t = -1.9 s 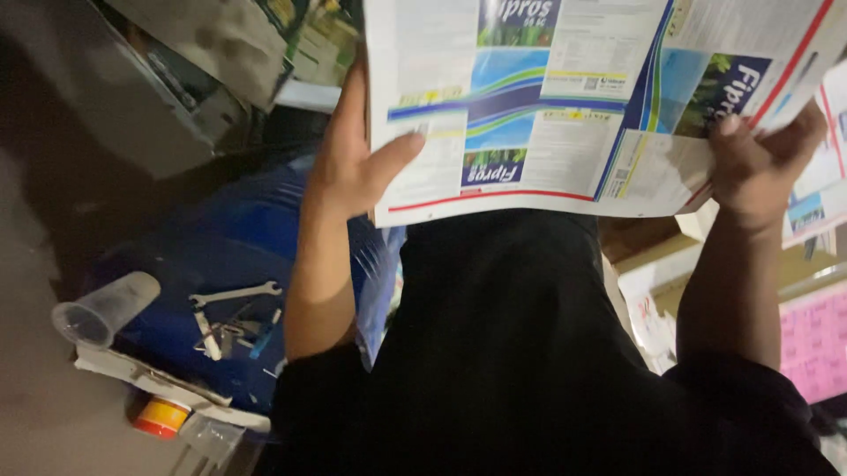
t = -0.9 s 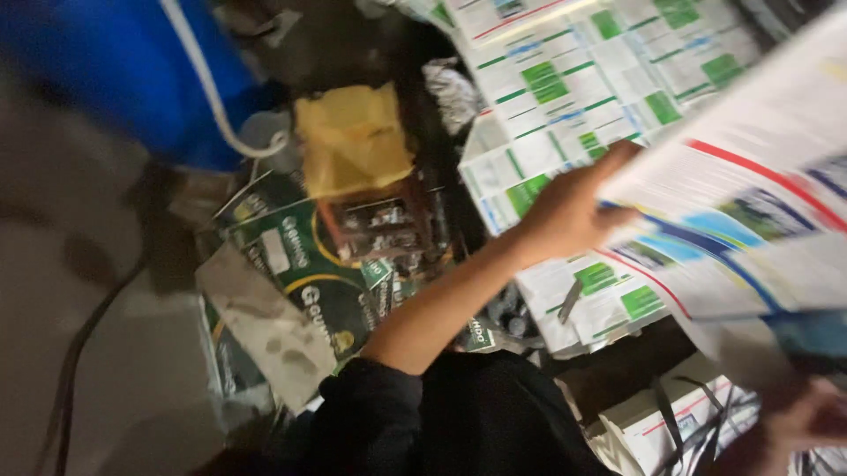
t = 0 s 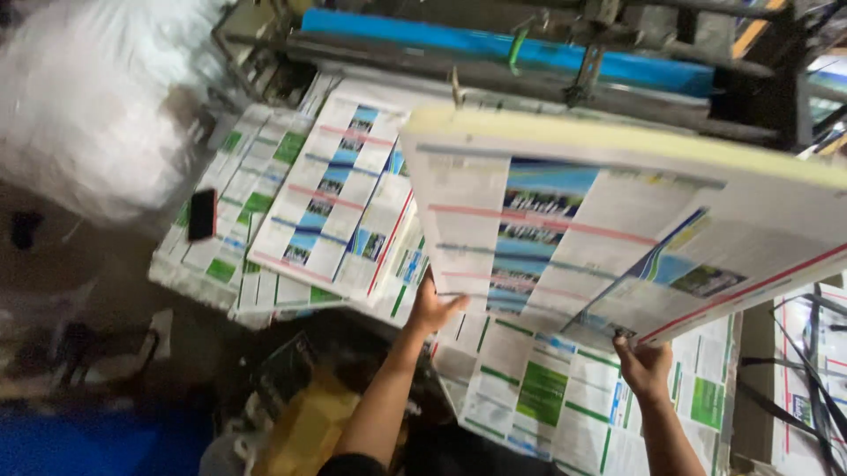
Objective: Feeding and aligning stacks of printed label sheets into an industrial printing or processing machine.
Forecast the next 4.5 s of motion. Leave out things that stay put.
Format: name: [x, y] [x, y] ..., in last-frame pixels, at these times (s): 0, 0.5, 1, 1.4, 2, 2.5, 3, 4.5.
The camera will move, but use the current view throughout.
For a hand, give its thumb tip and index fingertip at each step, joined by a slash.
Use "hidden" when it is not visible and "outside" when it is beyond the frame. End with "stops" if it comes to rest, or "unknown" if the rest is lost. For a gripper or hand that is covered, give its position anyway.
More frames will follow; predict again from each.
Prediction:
stack of Fipros label sheets: [596, 238] [578, 280] [574, 271] [533, 329] [511, 351] [481, 383] [475, 392] [585, 294]
left hand: [468, 296]/[451, 259] [463, 244]/[451, 218] [466, 173]/[454, 142] [483, 223]/[457, 198] [434, 444]/[416, 429] [389, 467]/[374, 449] [378, 474]/[367, 461] [432, 332]/[399, 297]
right hand: [622, 337]/[631, 327] [677, 337]/[701, 318] [720, 269]/[723, 269] [604, 261]/[611, 262] [604, 342]/[613, 340] [594, 335]/[604, 343] [566, 351]/[586, 345] [719, 327]/[735, 293]

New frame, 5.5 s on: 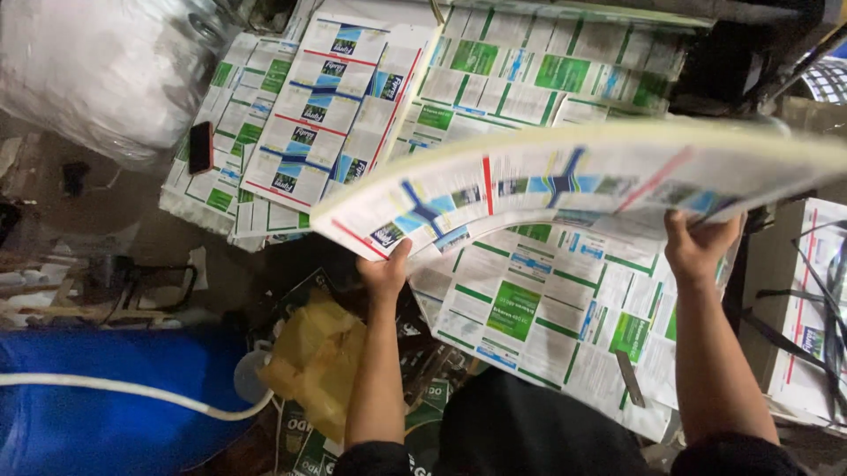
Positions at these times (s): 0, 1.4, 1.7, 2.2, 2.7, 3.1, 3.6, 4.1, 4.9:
stack of Fipros label sheets: [543, 182] [490, 271] [489, 275] [485, 287] [487, 287] [482, 288] [482, 292] [478, 292] [493, 293]
left hand: [406, 242]/[392, 229] [409, 341]/[400, 333] [409, 343]/[400, 337] [401, 363]/[401, 355] [402, 366]/[404, 362] [397, 366]/[397, 356] [395, 372]/[395, 359] [396, 382]/[400, 369] [405, 377]/[411, 360]
right hand: [673, 210]/[697, 195] [566, 197]/[582, 184] [578, 209]/[589, 197] [575, 220]/[586, 205] [572, 219]/[590, 199] [562, 218]/[581, 204] [565, 225]/[584, 204] [563, 234]/[587, 206] [556, 384]/[559, 393]

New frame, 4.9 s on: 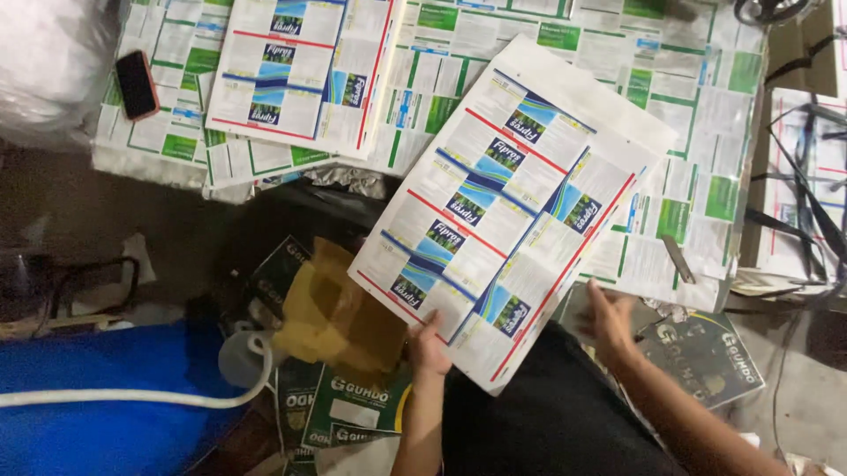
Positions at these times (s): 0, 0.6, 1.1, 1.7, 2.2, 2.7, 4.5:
stack of Fipros label sheets: [510, 212] [514, 252] [533, 268] [529, 126] [508, 40] [508, 22] [480, 29]
left hand: [439, 315]/[438, 299] [337, 349]/[395, 314] [447, 292]/[437, 254] [441, 151]/[434, 123] [430, 70]/[423, 61] [429, 55]/[399, 34] unknown
right hand: [592, 282]/[589, 294] [580, 308]/[579, 301] [604, 313]/[607, 296] [609, 164]/[615, 150] [575, 72]/[582, 75] [580, 53]/[598, 56] [450, 169]/[453, 118]

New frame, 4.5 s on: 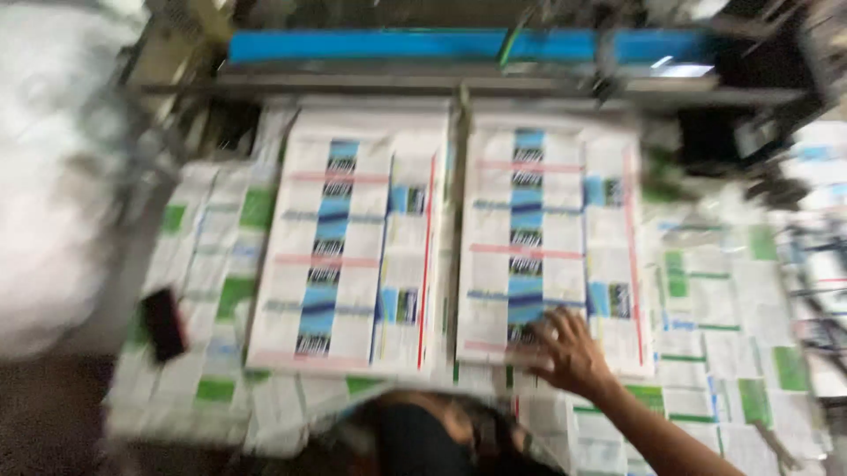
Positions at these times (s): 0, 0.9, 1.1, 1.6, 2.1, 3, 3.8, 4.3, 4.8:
stack of Fipros label sheets: [553, 245] [545, 265] [546, 278] stops
Fipros label sheet: hidden hidden [443, 318] [465, 270] [503, 309] [575, 306] [559, 220] [524, 52] [524, 52]
Fipros label sheet: hidden hidden hidden hidden hidden [351, 253] [348, 257] [336, 258] [337, 208]
right hand: [528, 369]/[529, 318] [534, 380]/[519, 329] [536, 376]/[520, 331] [536, 354]/[515, 327] [532, 352]/[525, 329] [542, 346]/[527, 324] [543, 312]/[543, 277] [526, 366]/[542, 336] [527, 372]/[540, 344]

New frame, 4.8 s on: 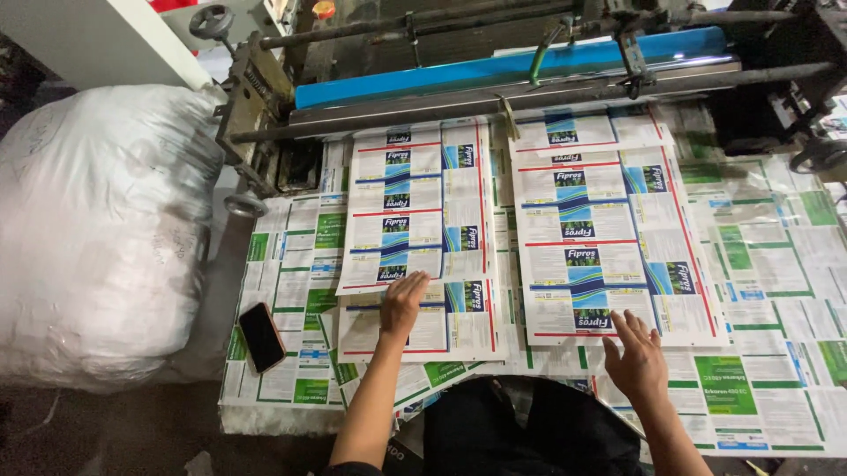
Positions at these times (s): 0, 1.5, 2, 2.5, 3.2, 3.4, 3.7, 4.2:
Fipros label sheet: [417, 198] [474, 26] stops
Fipros label sheet: hidden [618, 234] [626, 218] [617, 233] [612, 194] [613, 188] [611, 169] [561, 36]
left hand: [417, 283]/[428, 273] [425, 357]/[421, 341] [421, 352]/[418, 341] [420, 353]/[416, 342] [419, 357]/[415, 345] [418, 356]/[415, 345] [415, 354]/[414, 347] [411, 342]/[416, 338]
right hand: [606, 339]/[614, 309] [602, 335]/[598, 335] [611, 325]/[606, 323] [621, 354]/[597, 334] [600, 294]/[588, 275] [598, 282]/[585, 258] [601, 281]/[595, 249] [600, 275]/[601, 252]

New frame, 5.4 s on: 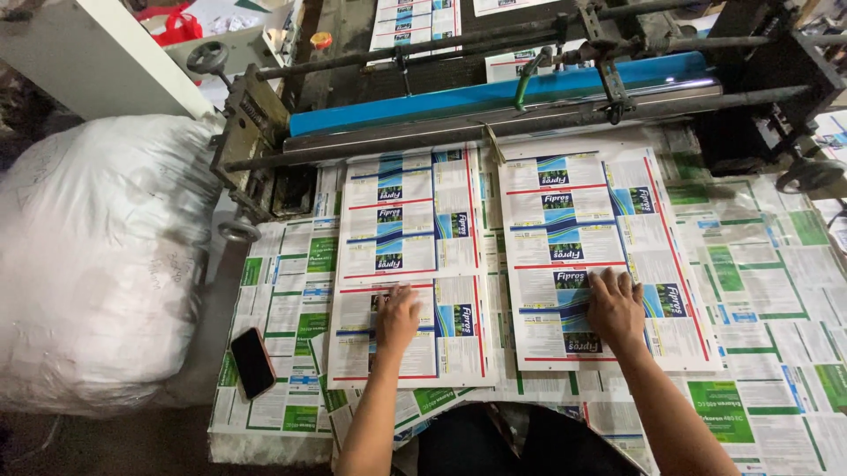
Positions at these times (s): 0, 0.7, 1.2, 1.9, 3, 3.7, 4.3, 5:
Fipros label sheet: [410, 205] [429, 73] stops
Fipros label sheet: [598, 251] [600, 260] [606, 249] [602, 230] [570, 163] stops
Fipros label sheet: hidden hidden [411, 276] [411, 276] [403, 279] [411, 234] [412, 203] [410, 178]
left hand: [421, 304]/[418, 295] [430, 391]/[421, 370] [421, 381]/[419, 368] [424, 384]/[420, 373] [410, 367]/[413, 365] [414, 320]/[419, 314] [427, 332]/[423, 313] [421, 379]/[419, 365]
right hand: [590, 294]/[591, 275] [590, 380]/[587, 352] [624, 339]/[612, 336] [607, 329]/[589, 315] [597, 297]/[603, 278] [601, 292]/[605, 274] [596, 334]/[594, 315] [609, 339]/[600, 336]

